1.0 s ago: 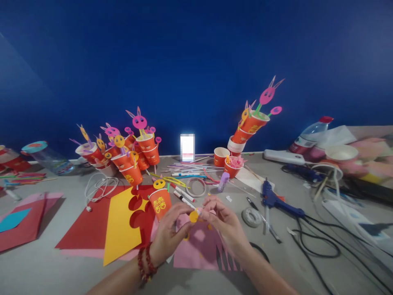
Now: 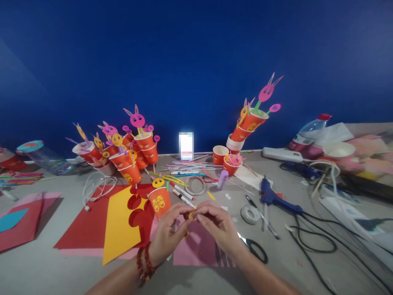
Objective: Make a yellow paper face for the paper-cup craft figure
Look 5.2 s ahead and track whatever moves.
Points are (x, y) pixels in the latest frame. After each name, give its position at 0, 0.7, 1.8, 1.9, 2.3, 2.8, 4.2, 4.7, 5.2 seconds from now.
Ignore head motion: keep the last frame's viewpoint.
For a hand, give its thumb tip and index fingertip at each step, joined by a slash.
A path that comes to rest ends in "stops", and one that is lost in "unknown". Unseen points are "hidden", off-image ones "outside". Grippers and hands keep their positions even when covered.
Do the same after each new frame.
yellow paper circle: (192, 216) (191, 216) (198, 235) stops
thin white tape roll: (195, 185) (195, 185) (195, 185) (195, 185) (195, 185) (194, 188) (199, 194) (198, 194) (195, 184)
left hand: (191, 218)/(195, 211) (188, 215)/(187, 202) (180, 234)/(185, 233) (183, 231)/(186, 231) (189, 192)/(191, 195) (188, 194)/(190, 198) (199, 202)/(203, 204) (200, 202)/(204, 204) (197, 190)/(198, 195)
right hand: (198, 214)/(195, 219) (197, 216)/(196, 204) (201, 220)/(200, 225) (201, 214)/(201, 220) (204, 208)/(203, 215) (205, 208)/(206, 214) (209, 201)/(208, 206) (208, 203)/(207, 208) (218, 195)/(216, 195)

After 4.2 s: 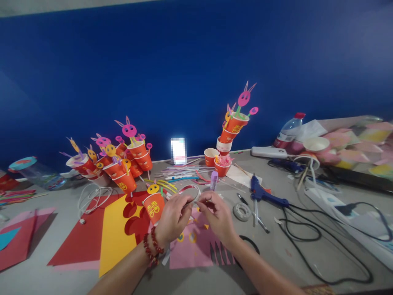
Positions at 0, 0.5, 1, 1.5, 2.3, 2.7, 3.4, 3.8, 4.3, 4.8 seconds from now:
yellow paper circle: (181, 238) (181, 238) (181, 238) (181, 238) (182, 238) (186, 216) (188, 213) stops
thin white tape roll: (189, 195) (189, 195) (186, 187) stops
left hand: (191, 203)/(194, 205) (191, 203)/(195, 204) (189, 192)/(190, 196) (182, 237)/(183, 233) (179, 239)/(182, 241) (186, 214)/(184, 212) (186, 216)/(187, 220) (184, 213)/(183, 219) (186, 214)/(185, 221) (186, 215)/(186, 223)
right hand: (200, 201)/(199, 205) (198, 203)/(198, 208) (207, 194)/(206, 194) (204, 196)/(202, 196) (199, 199)/(197, 194) (190, 214)/(187, 200) (191, 210)/(192, 194) (191, 209)/(194, 212) stops

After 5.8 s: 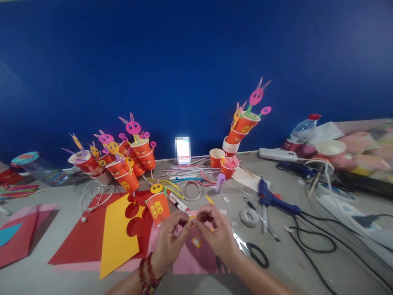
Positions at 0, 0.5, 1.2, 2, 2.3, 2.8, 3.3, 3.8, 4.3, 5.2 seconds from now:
right hand: (195, 219)/(196, 217) (196, 218)/(196, 221) (195, 218)/(198, 226) (195, 217)/(198, 225) (195, 217)/(197, 225) (195, 217)/(198, 225) (195, 216)/(199, 225) (194, 222)/(190, 223) stops

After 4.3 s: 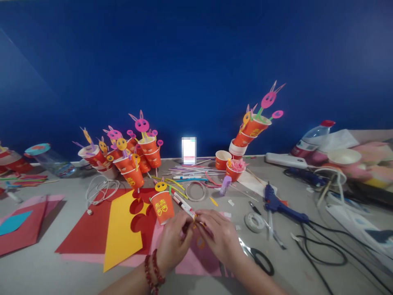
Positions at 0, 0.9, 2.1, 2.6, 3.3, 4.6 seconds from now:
yellow paper circle: (196, 218) (196, 220) (198, 222) (197, 229) (197, 222) (202, 227)
red paper cup with yellow bunny figure: (163, 205) (163, 205) (163, 205) (163, 205) (163, 205) (175, 209)
left hand: (192, 224)/(193, 229) (192, 225)/(193, 232) (196, 221)/(192, 225) (197, 232)/(199, 233) (198, 221)/(193, 226) (181, 215)/(170, 197)
right hand: (199, 223)/(194, 224) (200, 225)/(197, 226) (201, 216)/(200, 216) (199, 228)/(202, 227) (200, 221)/(205, 224) (208, 226)/(210, 227)

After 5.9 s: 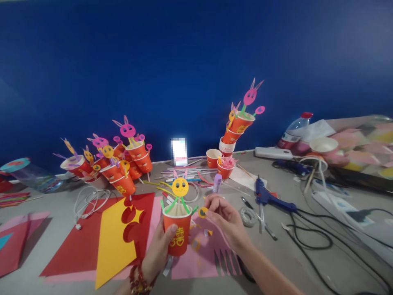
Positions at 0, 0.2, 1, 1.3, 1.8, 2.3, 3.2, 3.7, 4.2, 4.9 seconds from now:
left hand: (176, 221)/(177, 210) (179, 223)/(182, 214) (181, 222)/(185, 219) (181, 221)/(184, 219) (182, 222)/(185, 212) (185, 227)/(185, 216) (185, 228)/(183, 213) (189, 233)/(184, 214) (190, 233)/(186, 215) (185, 231)/(185, 215)
right hand: (207, 211)/(212, 217) (207, 209)/(212, 216) (203, 208)/(209, 213) (203, 207)/(208, 214) (198, 211)/(202, 213) (198, 211)/(205, 216) (198, 210)/(203, 211) (198, 211)/(207, 218) stops

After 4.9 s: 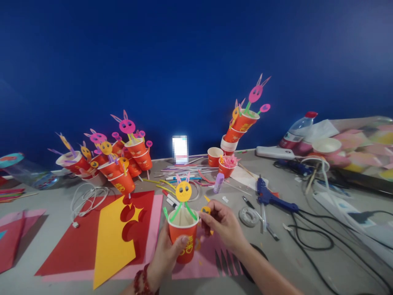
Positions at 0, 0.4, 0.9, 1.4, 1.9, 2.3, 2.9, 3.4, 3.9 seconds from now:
yellow paper circle: hidden hidden hidden hidden (194, 244) (193, 230) stops
yellow paper circle: (206, 211) (205, 209) (206, 210) (180, 191) (184, 194) (181, 198) (181, 204) hidden hidden
red paper cup with yellow bunny figure: (183, 233) (182, 231) (183, 232) (163, 216) (166, 214) (165, 212) (156, 225) stops
left hand: (187, 232)/(187, 214) (187, 230)/(185, 213) (190, 234)/(184, 215) (163, 212)/(169, 208) (167, 205)/(167, 200) (165, 203)/(152, 190) (171, 221)/(179, 213) (120, 191)/(112, 184) (190, 231)/(191, 229)
right hand: (200, 213)/(207, 218) (201, 212)/(205, 215) (200, 212)/(204, 213) (202, 243)/(192, 242) (199, 243)/(194, 244) (194, 226)/(193, 227) (196, 222)/(193, 221) (193, 221)/(192, 222) (196, 221)/(197, 220)

